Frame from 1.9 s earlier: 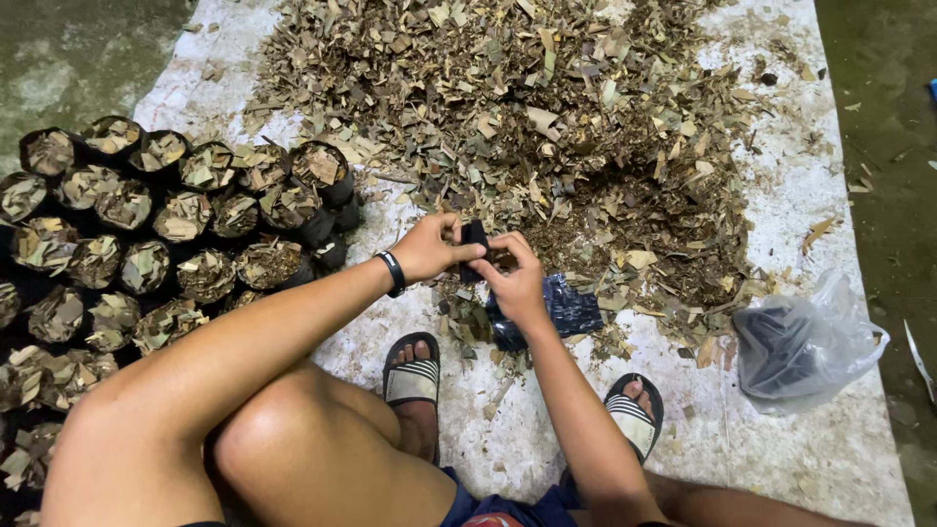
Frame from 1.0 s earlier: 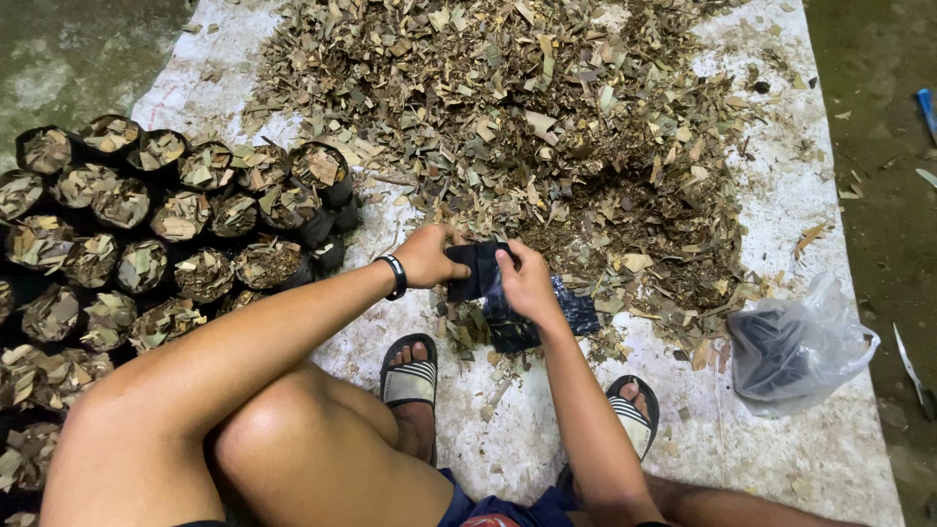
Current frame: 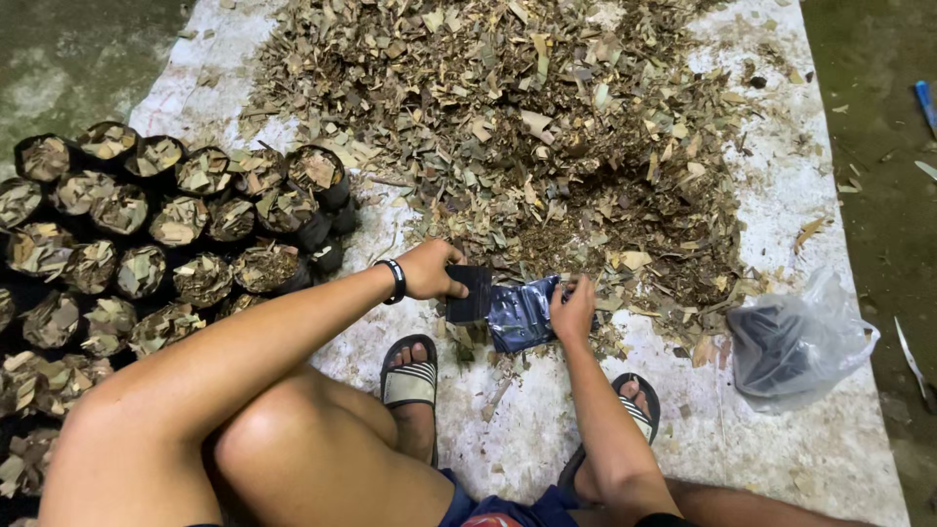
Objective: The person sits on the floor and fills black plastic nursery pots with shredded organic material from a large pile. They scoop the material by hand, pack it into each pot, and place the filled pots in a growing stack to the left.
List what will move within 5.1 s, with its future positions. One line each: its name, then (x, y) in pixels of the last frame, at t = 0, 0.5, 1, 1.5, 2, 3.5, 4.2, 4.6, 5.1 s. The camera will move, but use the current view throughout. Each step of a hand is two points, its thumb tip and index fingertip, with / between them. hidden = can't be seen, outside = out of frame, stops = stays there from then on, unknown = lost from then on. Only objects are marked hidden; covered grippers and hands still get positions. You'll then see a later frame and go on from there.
bundle of flat black nursery bags: (468, 293) (466, 248) (473, 268) (479, 275) (476, 276) (475, 282) (469, 269) (464, 261) (466, 276)
flat black nursery bag: (523, 312) (556, 312) (556, 312) (556, 312) hidden hidden hidden hidden hidden
flat black nursery bag: hidden hidden hidden (498, 273) (518, 312) (532, 323) stops
left hand: (465, 293)/(460, 282) (475, 261)/(463, 251) (478, 267)/(468, 256) (472, 276)/(462, 266) (465, 275)/(458, 263) (474, 280)/(470, 265) (461, 270)/(450, 256) (465, 258)/(453, 250) (475, 264)/(458, 255)
right hand: (562, 285)/(577, 277) (470, 273)/(482, 253) (495, 250)/(493, 255) (528, 255)/(525, 257) (555, 269)/(574, 256) (504, 253)/(499, 258) (506, 257)/(509, 257) (477, 257)/(481, 245) (485, 262)/(487, 260)

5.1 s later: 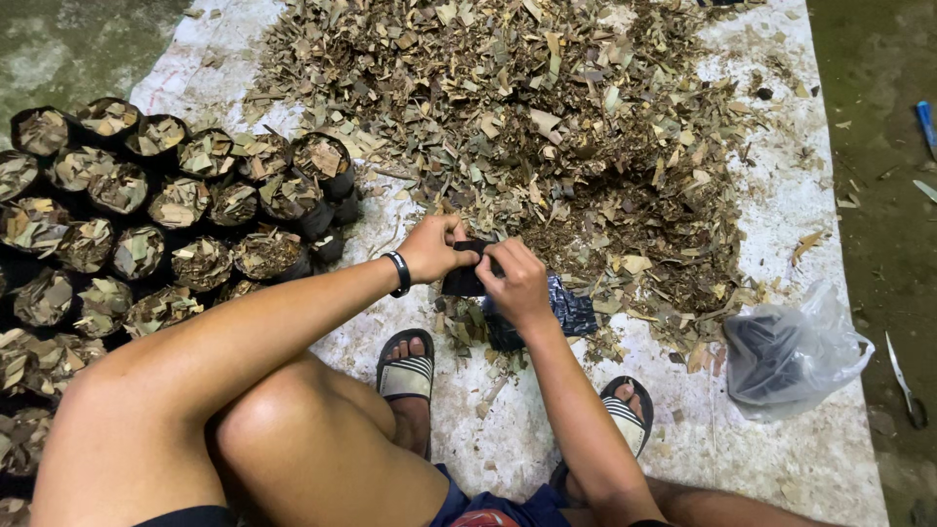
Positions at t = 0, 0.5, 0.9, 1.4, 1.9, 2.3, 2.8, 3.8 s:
bundle of flat black nursery bags: (467, 269) (456, 249) (470, 240) (475, 253) (479, 261) (479, 291) (471, 251) (475, 212)
flat black nursery bag: hidden hidden hidden hidden (498, 259) (508, 290) (519, 308) (555, 313)
left hand: (477, 258)/(460, 248) (463, 235)/(444, 225) (479, 237)/(466, 222) (481, 252)/(476, 233) (474, 257)/(465, 256) (471, 287)/(452, 292) (460, 249)/(456, 253) (483, 233)/(482, 212)
right hand: (487, 256)/(490, 254) (488, 269)/(490, 262) (469, 257)/(484, 236) (495, 248)/(497, 249) (507, 239)/(503, 249) (525, 263)/(522, 274) (547, 272)/(572, 256) (506, 240)/(521, 227)

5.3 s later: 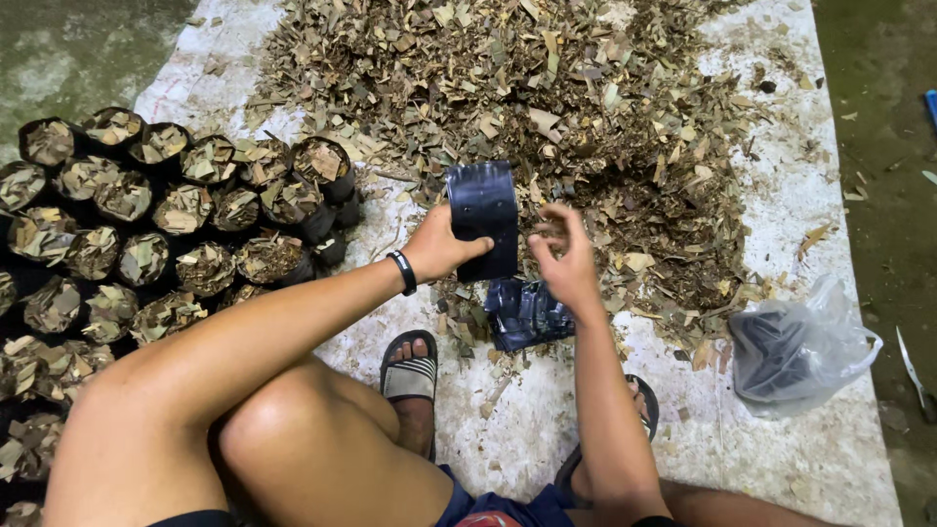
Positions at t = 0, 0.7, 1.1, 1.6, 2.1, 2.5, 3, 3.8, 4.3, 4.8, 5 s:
bundle of flat black nursery bags: (483, 221) (477, 243) (484, 242) (491, 263) (473, 270) (473, 261) (477, 260) (480, 278) (487, 307) (463, 278) (471, 288)
flat black nursery bag: hidden hidden hidden hidden (519, 290) (546, 316) (546, 316) (546, 316) (546, 316) hidden hidden
flat black nursery bag: hidden hidden hidden hidden hidden hidden hidden (496, 275) (514, 295) (526, 304) (527, 304)
left hand: (489, 244)/(494, 217) (482, 232)/(470, 231) (486, 237)/(480, 232) (492, 256)/(479, 247) (474, 261)/(476, 275) (468, 257)/(471, 257) (475, 256)/(480, 256) (475, 273)/(473, 274) (480, 306)/(465, 300) (464, 279)/(454, 279) (465, 285)/(456, 289)
right hand: (537, 238)/(543, 216) (528, 224)/(545, 216) (488, 253)/(494, 242) (508, 238)/(511, 252) (561, 260)/(559, 266) (515, 254)/(523, 248) (490, 254)/(494, 252) (502, 255)/(500, 259) (537, 260)/(532, 255) (575, 281)/(586, 281) (577, 277)/(584, 289)

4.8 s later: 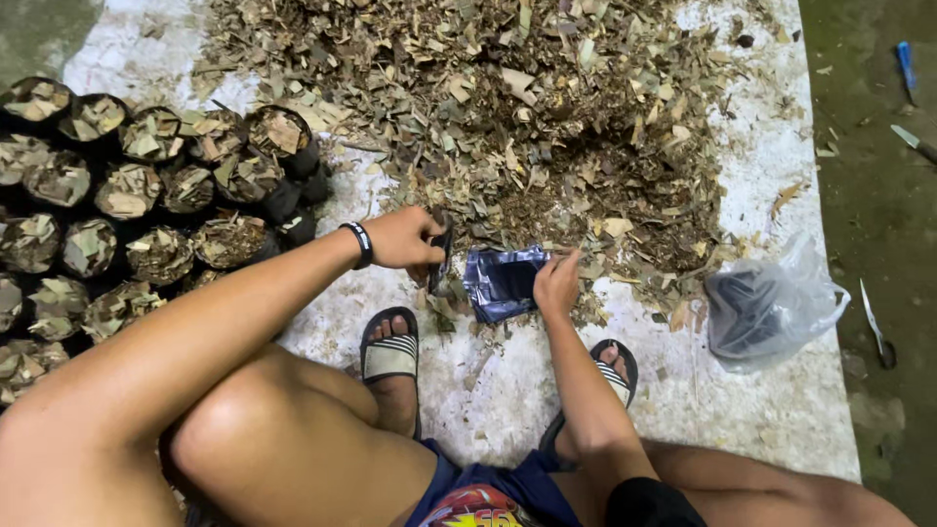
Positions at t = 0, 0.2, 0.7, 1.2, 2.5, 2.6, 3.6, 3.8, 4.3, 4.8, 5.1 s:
bundle of flat black nursery bags: (439, 258) (448, 267) (442, 265) (439, 241) (451, 275) (457, 268) (451, 231) (445, 234) (454, 246) (466, 258) (457, 272)
flat black nursery bag: (507, 280) (507, 280) (504, 280) (530, 282) hidden hidden hidden hidden hidden hidden hidden
flat black nursery bag: hidden hidden hidden hidden (484, 272) (498, 285) (510, 288) (510, 288) (510, 288) (510, 288) hidden
flat black nursery bag: hidden hidden hidden hidden hidden hidden hidden hidden hidden (480, 240) (493, 269)
left hand: (440, 258)/(430, 259) (442, 265)/(433, 269) (439, 264)/(436, 262) (451, 233)/(440, 242) (453, 274)/(444, 276) (450, 268)/(444, 267) (450, 227)/(451, 227) (455, 228)/(448, 234) (451, 242)/(450, 242) (458, 260)/(449, 259) (451, 281)/(442, 284)
right hand: (555, 255)/(566, 254) (557, 250)/(564, 262) (557, 249)/(558, 245) (447, 246)/(448, 234) (538, 229)/(534, 243) (550, 239)/(546, 247) (489, 227)/(493, 221) (451, 244)/(458, 227) (462, 234)/(462, 237) (505, 215)/(500, 232) (528, 236)/(523, 243)

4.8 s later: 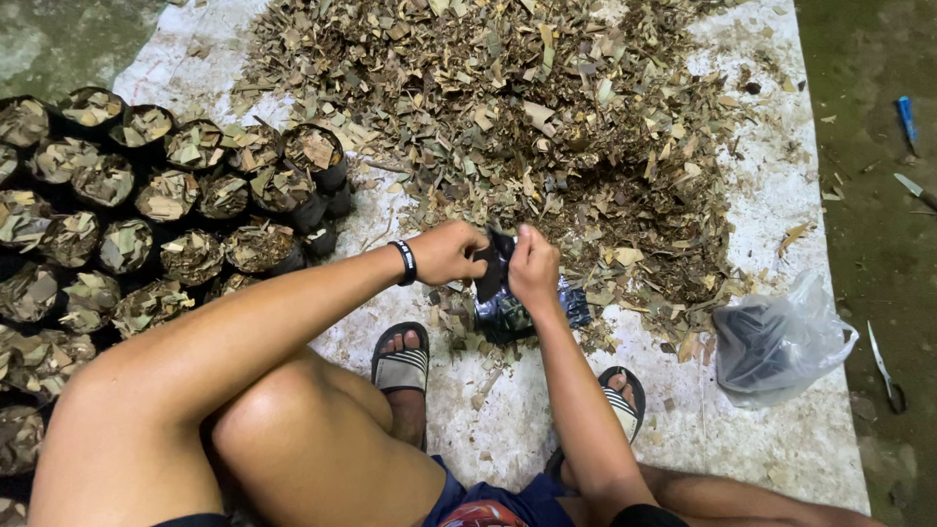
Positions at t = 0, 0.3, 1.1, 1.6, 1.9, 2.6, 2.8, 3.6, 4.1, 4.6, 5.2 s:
bundle of flat black nursery bags: (489, 268) (481, 281) (452, 262) (468, 245) (471, 248) (478, 264) (458, 281) (462, 256) stops
flat black nursery bag: (504, 252) (510, 280) (539, 306) (517, 354) stops
flat black nursery bag: hidden hidden hidden hidden hidden (493, 253) (511, 268) (550, 292) (550, 292) (550, 292) hidden
flat black nursery bag: hidden hidden hidden hidden hidden hidden hidden hidden hidden (489, 253) (528, 280)
left hand: (481, 270)/(472, 268) (474, 289)/(465, 292) (452, 256)/(456, 226) (471, 241)/(472, 214) (476, 245)/(481, 214) (479, 264)/(480, 221) (465, 277)/(470, 233) (470, 252)/(471, 214) (465, 253)/(475, 216) (463, 260)/(467, 219) (454, 257)/(457, 224)
right hand: (528, 228)/(521, 245) (545, 250)/(540, 257) (567, 264)/(572, 266) (469, 260)/(482, 243) (487, 240)/(485, 242) (512, 237)/(508, 244) (549, 251)/(547, 259) (464, 263)/(471, 251) (485, 243)/(474, 242) (516, 233)/(511, 248) (550, 272)/(572, 263)

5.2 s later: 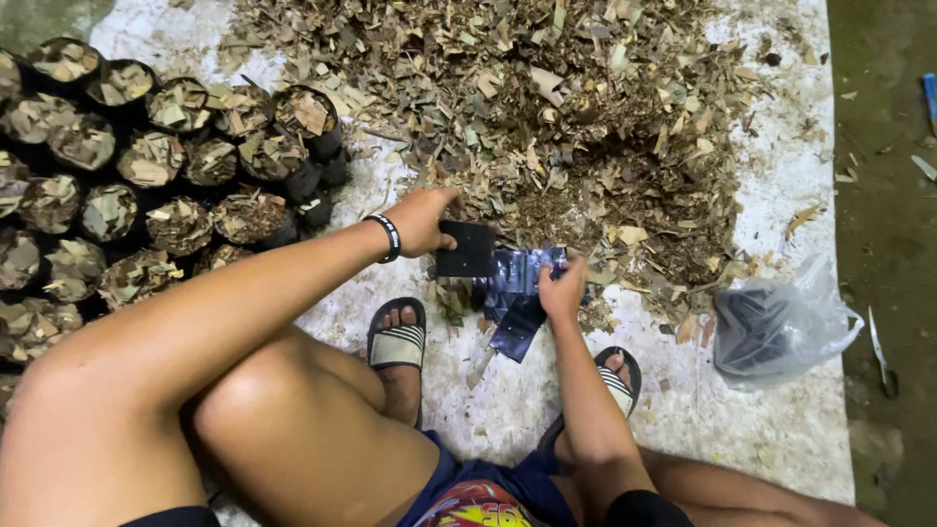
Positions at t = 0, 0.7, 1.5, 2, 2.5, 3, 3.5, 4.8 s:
bundle of flat black nursery bags: (464, 249) (448, 244) (468, 251) (457, 238) (455, 239) (465, 255) (459, 274) (456, 245)
flat black nursery bag: (527, 271) (547, 283) hidden hidden hidden hidden hidden hidden
flat black nursery bag: hidden hidden (523, 274) (548, 310) stops
flat black nursery bag: hidden hidden hidden hidden hidden (486, 240) (492, 252) (522, 253)
left hand: (453, 246)/(456, 212) (471, 232)/(465, 209) (461, 252)/(455, 213) (461, 236)/(461, 201) (483, 241)/(456, 206) (471, 262)/(460, 209) (454, 278)/(449, 250) (444, 253)/(458, 236)
right hand: (550, 263)/(572, 255) (472, 240)/(474, 231) (558, 252)/(557, 257) (559, 241)/(573, 238) (464, 250)/(476, 223) (502, 227)/(499, 241) (549, 239)/(539, 246) (533, 238)/(532, 239)

